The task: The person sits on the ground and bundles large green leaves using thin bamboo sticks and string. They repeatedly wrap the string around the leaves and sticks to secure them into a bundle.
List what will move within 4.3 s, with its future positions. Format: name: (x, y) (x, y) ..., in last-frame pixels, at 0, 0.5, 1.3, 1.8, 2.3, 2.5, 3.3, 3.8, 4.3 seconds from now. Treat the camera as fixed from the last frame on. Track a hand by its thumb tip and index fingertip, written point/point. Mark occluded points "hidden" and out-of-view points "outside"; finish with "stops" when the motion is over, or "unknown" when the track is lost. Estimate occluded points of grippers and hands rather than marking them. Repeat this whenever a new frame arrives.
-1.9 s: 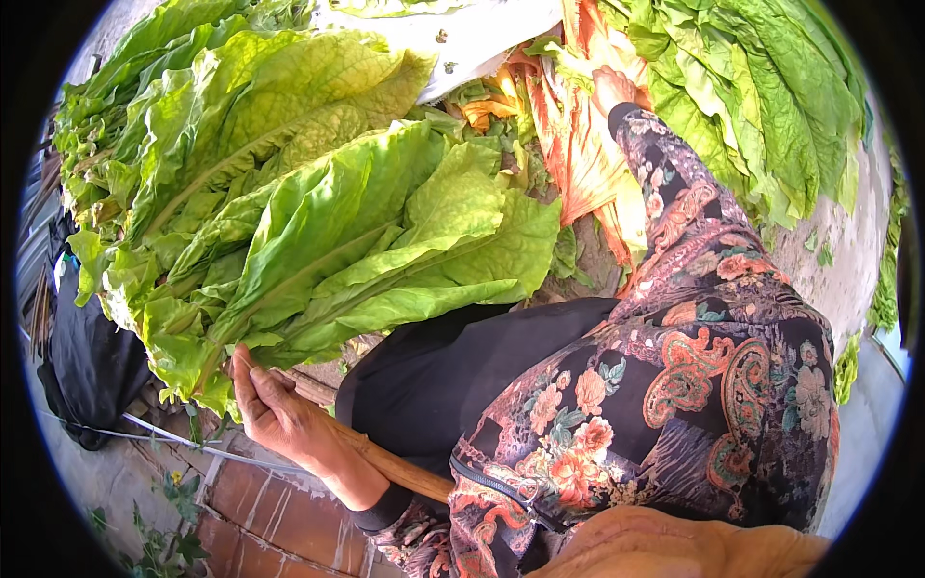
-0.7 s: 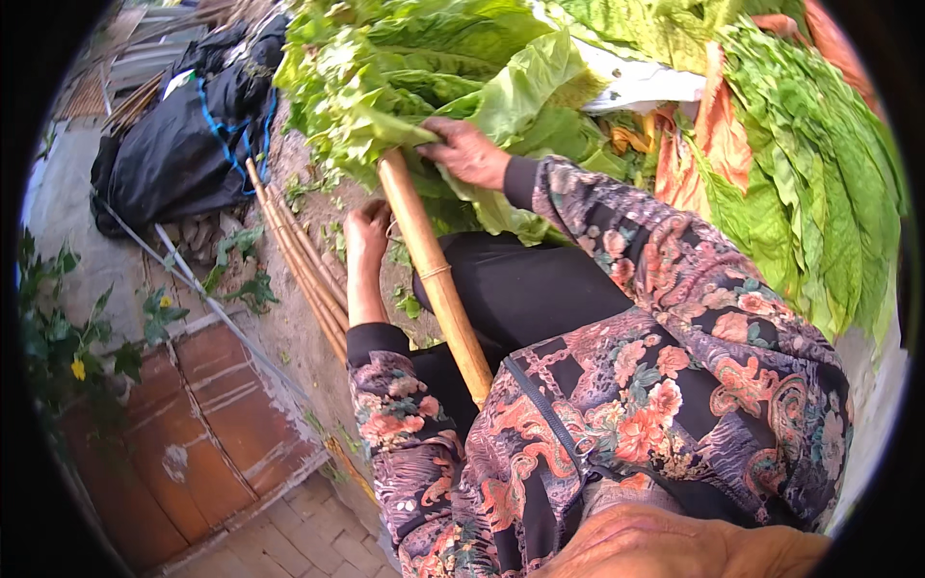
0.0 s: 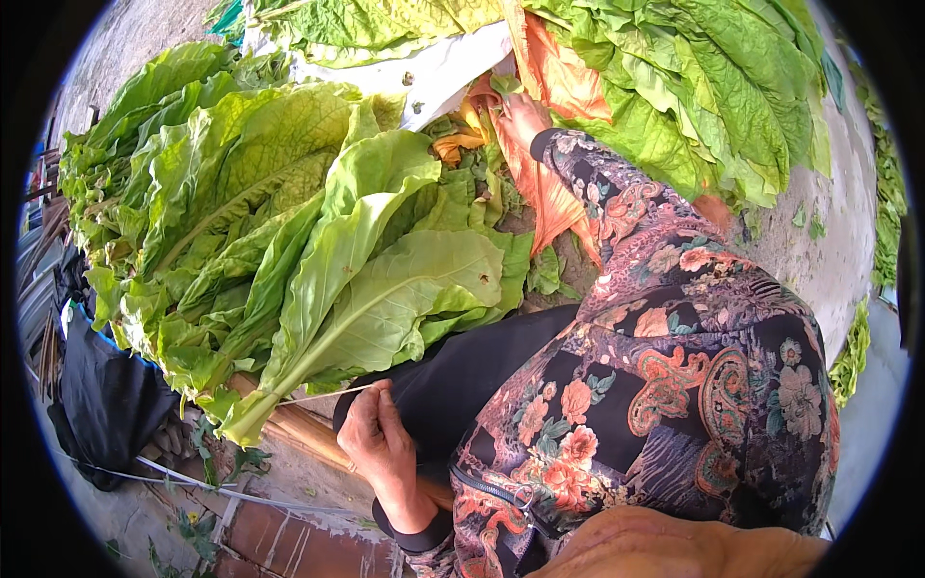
thin string: (330, 393) (322, 401) (291, 396) (313, 389) (317, 394) (311, 391) (308, 360) (319, 359) (302, 359)
bunch of green leaves: hidden hidden hidden hidden (562, 276) (562, 276) (557, 264) (539, 246) (430, 434)
large pile of green leaves: (694, 87) (749, 38) (786, 141) (705, 202) stops
left hand: (380, 393)/(382, 387) (374, 400)/(382, 396) (337, 380)/(343, 371) (355, 386)/(359, 375) (362, 393)/(364, 382) (356, 387)/(357, 376) (380, 366)/(359, 341) (382, 363)/(369, 343) (388, 363)/(358, 331)
right hand: (504, 120)/(509, 103) (615, 58)/(636, 6) (686, 127)/(693, 99) (513, 223)/(515, 206) (542, 177)/(547, 157) (536, 191)/(542, 168) (544, 234)/(531, 198) (565, 239)/(554, 213) (457, 328)/(433, 316)

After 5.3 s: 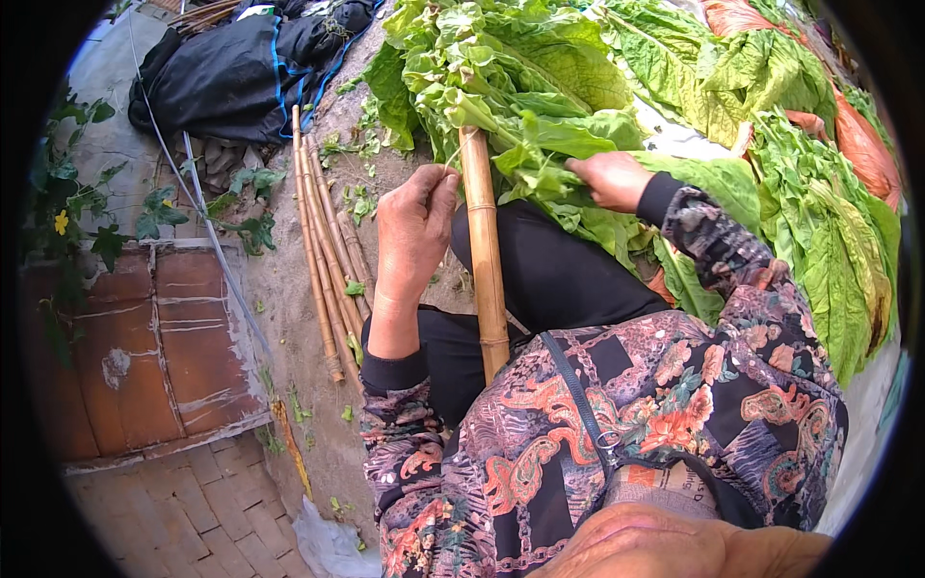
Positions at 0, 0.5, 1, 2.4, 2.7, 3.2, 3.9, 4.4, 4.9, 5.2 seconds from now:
thin string: (452, 156) (449, 156) (445, 156) (497, 120) (494, 120) (533, 145) (414, 169) (493, 155) (492, 147) (487, 154)
bunch of green leaves: (607, 181) (586, 189) (593, 190) (572, 217) (572, 217) (572, 217) hidden hidden hidden hidden
bunch of green leaves: hidden hidden hidden (700, 328) (703, 298) (572, 127) (579, 162) (540, 177) stops
bunch of green leaves: hidden hidden hidden hidden hidden hidden (737, 289) (693, 291) (708, 311) (686, 300)
left hand: (444, 183)/(448, 181) (467, 218)/(467, 224) (433, 173)/(434, 171) (520, 145)/(521, 139) (522, 147)/(522, 140) (546, 178)/(547, 174) (426, 203)/(434, 203) (510, 183)/(515, 183) (505, 177)/(510, 178) (507, 181)/(508, 180)
right hand: (595, 181)/(576, 163) (504, 175)/(508, 164) (512, 169)/(514, 159) (729, 270)/(732, 267) (683, 283)/(686, 275) (552, 120)/(543, 105) (502, 223)/(507, 164) (684, 268)/(701, 252) (720, 261)/(731, 260) (689, 271)/(698, 274)

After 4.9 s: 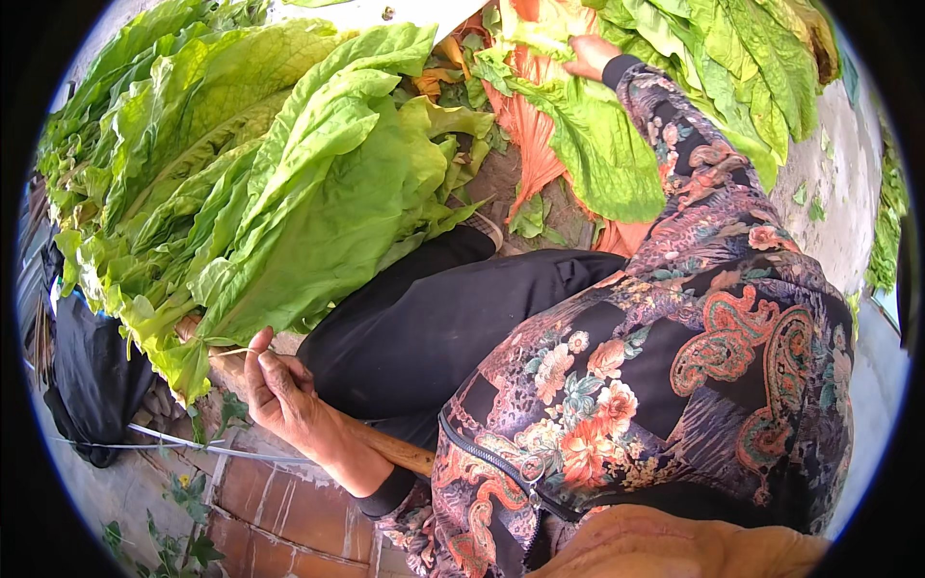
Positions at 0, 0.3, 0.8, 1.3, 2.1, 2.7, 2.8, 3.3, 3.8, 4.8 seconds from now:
thick bamboo pole: (376, 439) (376, 439) (376, 439) (376, 439) (376, 439) (376, 439) (376, 439) (317, 361) (307, 401) (345, 410)
thin string: (228, 351) (234, 353) (221, 337) (269, 345) (320, 351) (280, 315) (270, 305) hidden hidden hidden
bunch of green leaves: (593, 130) (560, 138) (434, 185) (271, 457) (283, 322) (267, 309) (238, 294) (354, 243) stops
large pile of green leaves: (730, 72) (730, 72) (730, 72) (730, 72) (730, 72) (730, 72) (730, 72) (730, 72) (730, 72) (768, 92)
left hand: (261, 358)/(267, 333) (266, 352)/(270, 330) (307, 313)/(247, 282) (269, 318)/(229, 304) (296, 329)/(301, 323) (312, 379)/(310, 366) (320, 339)/(319, 334) (398, 384)/(355, 369) (382, 433)/(341, 416) (331, 387)/(315, 374)
right hand: (564, 65)/(576, 52) (541, 100)/(553, 93) (425, 134)/(408, 106) (321, 296)/(281, 279) (284, 289)/(272, 275) (270, 264)/(262, 261) (248, 271)/(247, 267) (513, 171)/(506, 141) (629, 284)/(631, 293) (755, 146)/(787, 130)

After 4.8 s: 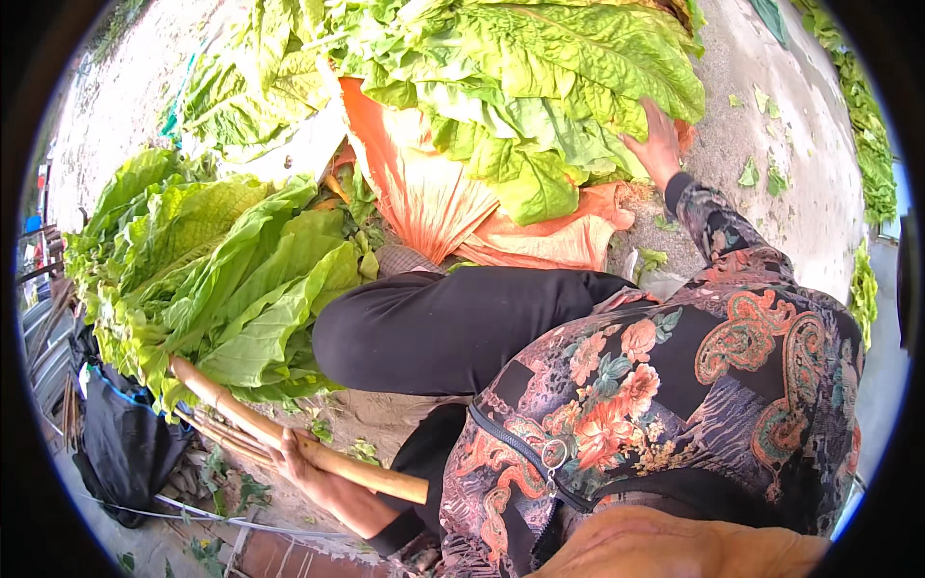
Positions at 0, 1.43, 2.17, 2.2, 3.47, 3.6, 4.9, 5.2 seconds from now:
thick bamboo pole: (282, 438) (285, 392) (304, 348) (305, 350) (313, 360) stops
thin string: hidden hidden (240, 346) (240, 345) hidden hidden hidden (196, 419)
bunch of yellow-green leaves: hidden (482, 182) (466, 157) (465, 158) (370, 319) (361, 323) (339, 321) (298, 190)
large pile of green leaves: (549, 79) (480, 171) (332, 231) stops
left hand: (279, 432)/(272, 428) (277, 370)/(265, 365) (291, 333)/(271, 350) (286, 339)/(269, 356) (272, 397)/(250, 339) (269, 426)/(242, 363) (260, 400)/(255, 389) (244, 433)/(239, 424)
right hand: (621, 139)/(641, 105) (530, 235)/(535, 218) (489, 176)/(471, 140) (489, 178)/(470, 141) (410, 319)/(357, 323) (386, 329)/(340, 333) (319, 380)/(275, 342) (189, 256)/(168, 232)

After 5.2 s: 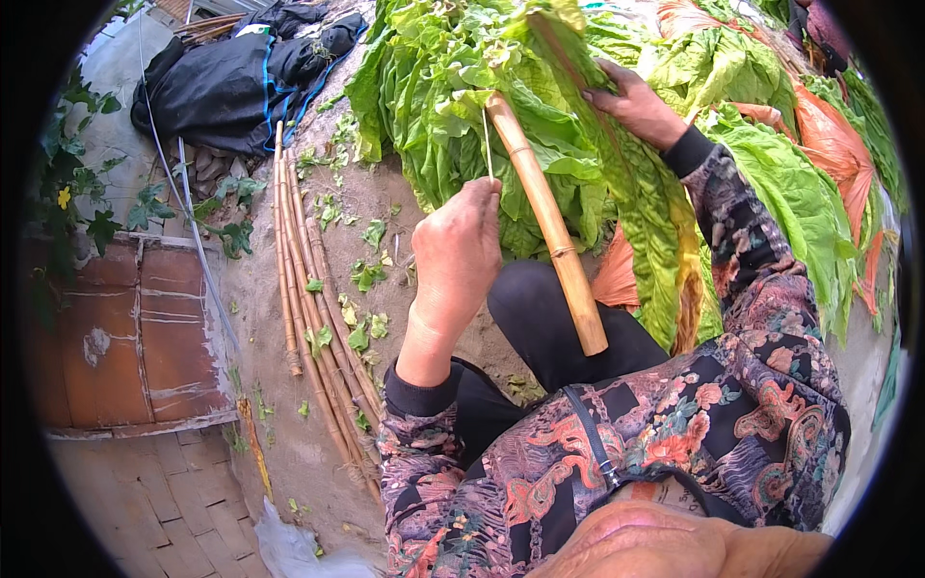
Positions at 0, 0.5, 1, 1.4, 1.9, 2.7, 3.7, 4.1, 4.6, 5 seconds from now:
thin string: (487, 144) (462, 164) (448, 176) (511, 174) (500, 162) hidden (500, 211) (514, 185) (534, 146) (565, 193)
bunch of yellow-green leaves: (636, 166) (552, 133) (571, 152) stops
bunch of green leaves: hidden hidden hidden (670, 325) (678, 312) (648, 248) (587, 223) (563, 201) (635, 248) (663, 278)
left hand: (503, 195)/(500, 188) (424, 157)/(426, 158) (438, 215)/(448, 222) (516, 210)/(524, 213) (507, 207)/(516, 207) (566, 216)/(555, 191) (496, 255)/(489, 257) (468, 134)/(466, 138) (564, 177)/(546, 159) (605, 263)/(598, 240)
right hand: (575, 101)/(568, 75) (521, 117)/(518, 101) (607, 228)/(613, 200) (686, 294)/(696, 281) (692, 287)/(702, 276) (630, 218)/(614, 203) (527, 193)/(521, 176) (513, 186)/(506, 176) (539, 209)/(547, 183) (726, 296)/(730, 284)

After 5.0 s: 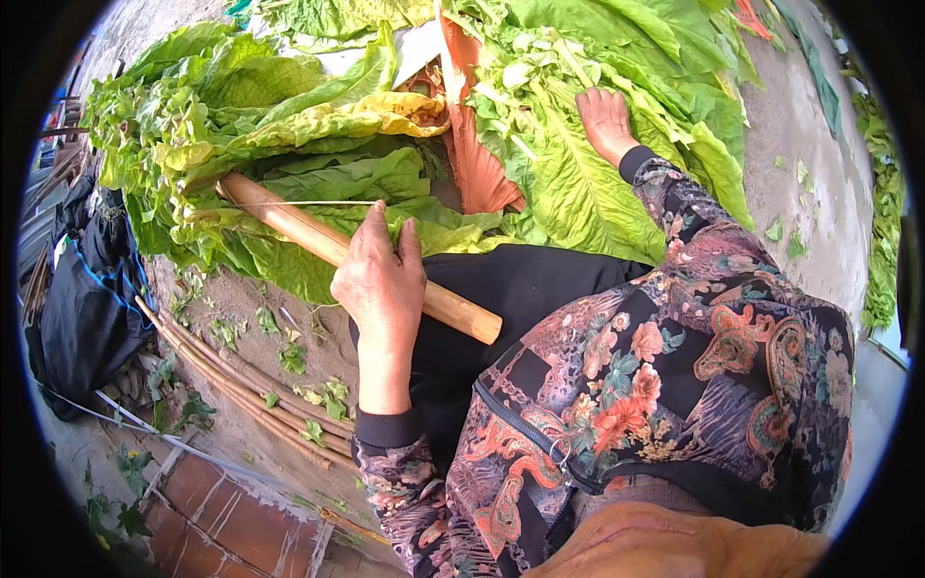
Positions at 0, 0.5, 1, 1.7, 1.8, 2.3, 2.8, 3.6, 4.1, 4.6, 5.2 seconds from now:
thin string: (311, 202) (311, 195) (306, 194) (317, 193) (309, 200) (244, 230) (212, 223) (160, 323) (326, 386) (189, 372) (268, 340)
bunch of light green leaves: (585, 181) (571, 188) (456, 209) (538, 189) (540, 195) (439, 210) (325, 85) (309, 67) (233, 88) (284, 100) (374, 136)
left hand: (405, 224)/(381, 207) (410, 201)/(379, 193) (424, 194)/(412, 186) (431, 200)/(414, 189) (419, 201)/(404, 188) (345, 236)/(341, 210) (215, 229)/(216, 226) (102, 365)/(108, 365) (452, 545)/(457, 503) (146, 470)/(150, 459) (285, 396)/(296, 396)
right hand: (588, 114)/(584, 101) (541, 154)/(542, 140) (459, 228)/(441, 189) (509, 159)/(511, 152) (505, 161)/(503, 153) (461, 208)/(430, 205) (291, 176)/(266, 175) (271, 178)/(264, 182) (239, 124)/(242, 101) (289, 207)/(280, 214) (326, 222)/(311, 183)

